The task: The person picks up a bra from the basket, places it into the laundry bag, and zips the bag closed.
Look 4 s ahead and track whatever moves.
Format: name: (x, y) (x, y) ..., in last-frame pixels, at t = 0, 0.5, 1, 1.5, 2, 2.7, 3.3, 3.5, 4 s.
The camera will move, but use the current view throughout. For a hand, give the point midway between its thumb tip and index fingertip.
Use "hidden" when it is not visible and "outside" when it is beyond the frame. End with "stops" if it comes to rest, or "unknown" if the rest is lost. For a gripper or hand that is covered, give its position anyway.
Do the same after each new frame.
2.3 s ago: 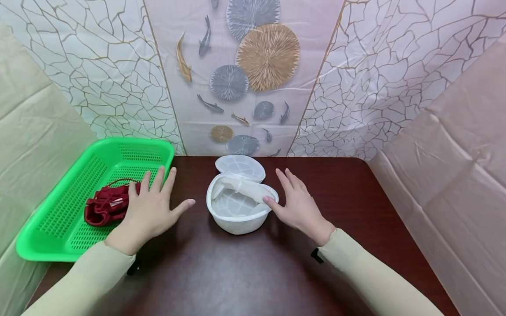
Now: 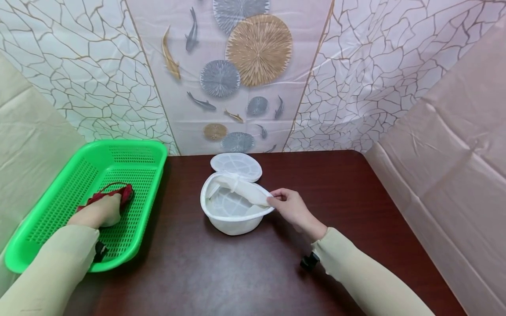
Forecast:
dark red bra: hidden hidden hidden (135, 173) (159, 163) (193, 171) (202, 175) (210, 177) (222, 179)

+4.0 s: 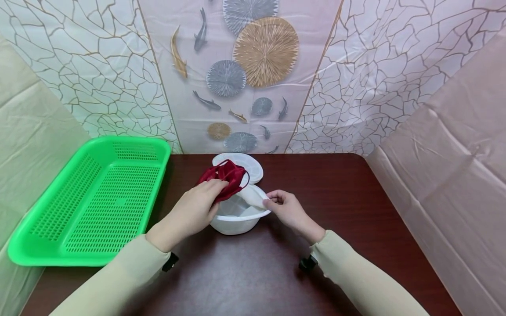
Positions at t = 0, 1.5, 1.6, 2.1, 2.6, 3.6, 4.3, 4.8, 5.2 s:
dark red bra: (226, 178) (234, 197) (234, 197) (234, 197) (240, 202) (233, 208) stops
left hand: (230, 193) (241, 212) (240, 212) (238, 210) (236, 194) (217, 183) (214, 188) (218, 173) (219, 162)
right hand: (269, 200) (268, 202) (268, 201) (271, 197) (272, 197) (272, 196) (278, 189) (278, 194) (279, 196)

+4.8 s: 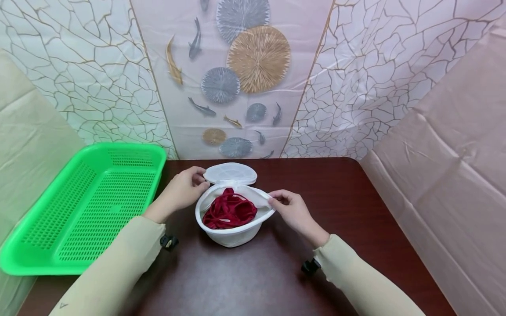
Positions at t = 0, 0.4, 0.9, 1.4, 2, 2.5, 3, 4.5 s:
left hand: (213, 177) (214, 166) (215, 174) (218, 174) (215, 172) (208, 172) (207, 173) (205, 195)

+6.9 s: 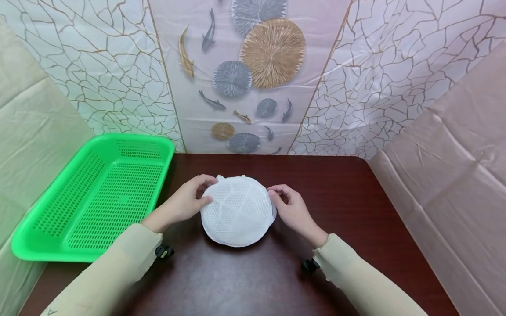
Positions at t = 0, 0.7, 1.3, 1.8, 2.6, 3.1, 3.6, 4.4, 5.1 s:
white mesh laundry bag: (237, 211) (236, 215) (235, 219) (237, 222) (235, 227) stops
left hand: (221, 189) (235, 180) (238, 185) (240, 188) (244, 195) (243, 194) (243, 194) (242, 194) (249, 194)
right hand: (274, 191) (270, 197) (269, 199) (262, 188) (255, 190) (255, 192) (258, 192) stops

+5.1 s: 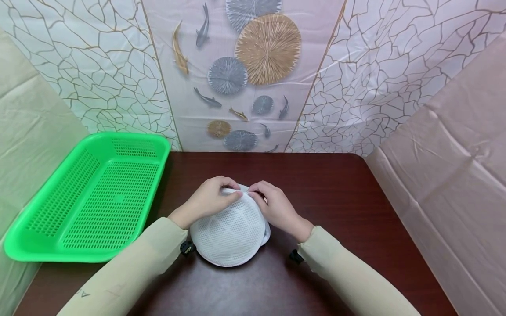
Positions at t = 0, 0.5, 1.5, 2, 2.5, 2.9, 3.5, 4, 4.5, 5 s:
white mesh laundry bag: (229, 226) (229, 229) (226, 227) (225, 225) (223, 222) (223, 220) (225, 222) (224, 221) (222, 218) (222, 216)
left hand: (245, 192) (245, 195) (241, 191) (239, 188) (234, 184) (234, 182) (244, 190) (243, 187) (238, 183) (235, 180)

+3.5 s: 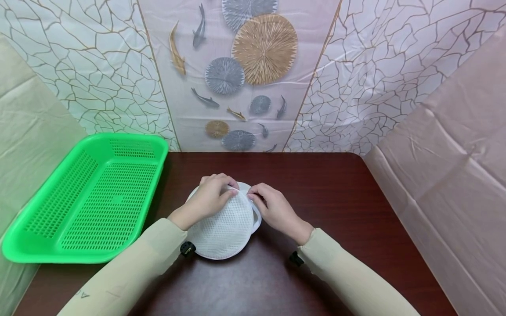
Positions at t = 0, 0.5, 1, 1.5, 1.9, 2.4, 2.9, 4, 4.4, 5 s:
white mesh laundry bag: (223, 222) (222, 221) (220, 218) (220, 216) (219, 215) (225, 212) stops
left hand: (242, 190) (241, 187) (236, 182) (233, 180) (232, 179) (232, 175) (236, 177) (243, 183) (241, 182) (236, 180)
right hand: (254, 196) (255, 195) (256, 195) (258, 196) (258, 198) (264, 188) (260, 188) (258, 191) (259, 192) (259, 195)

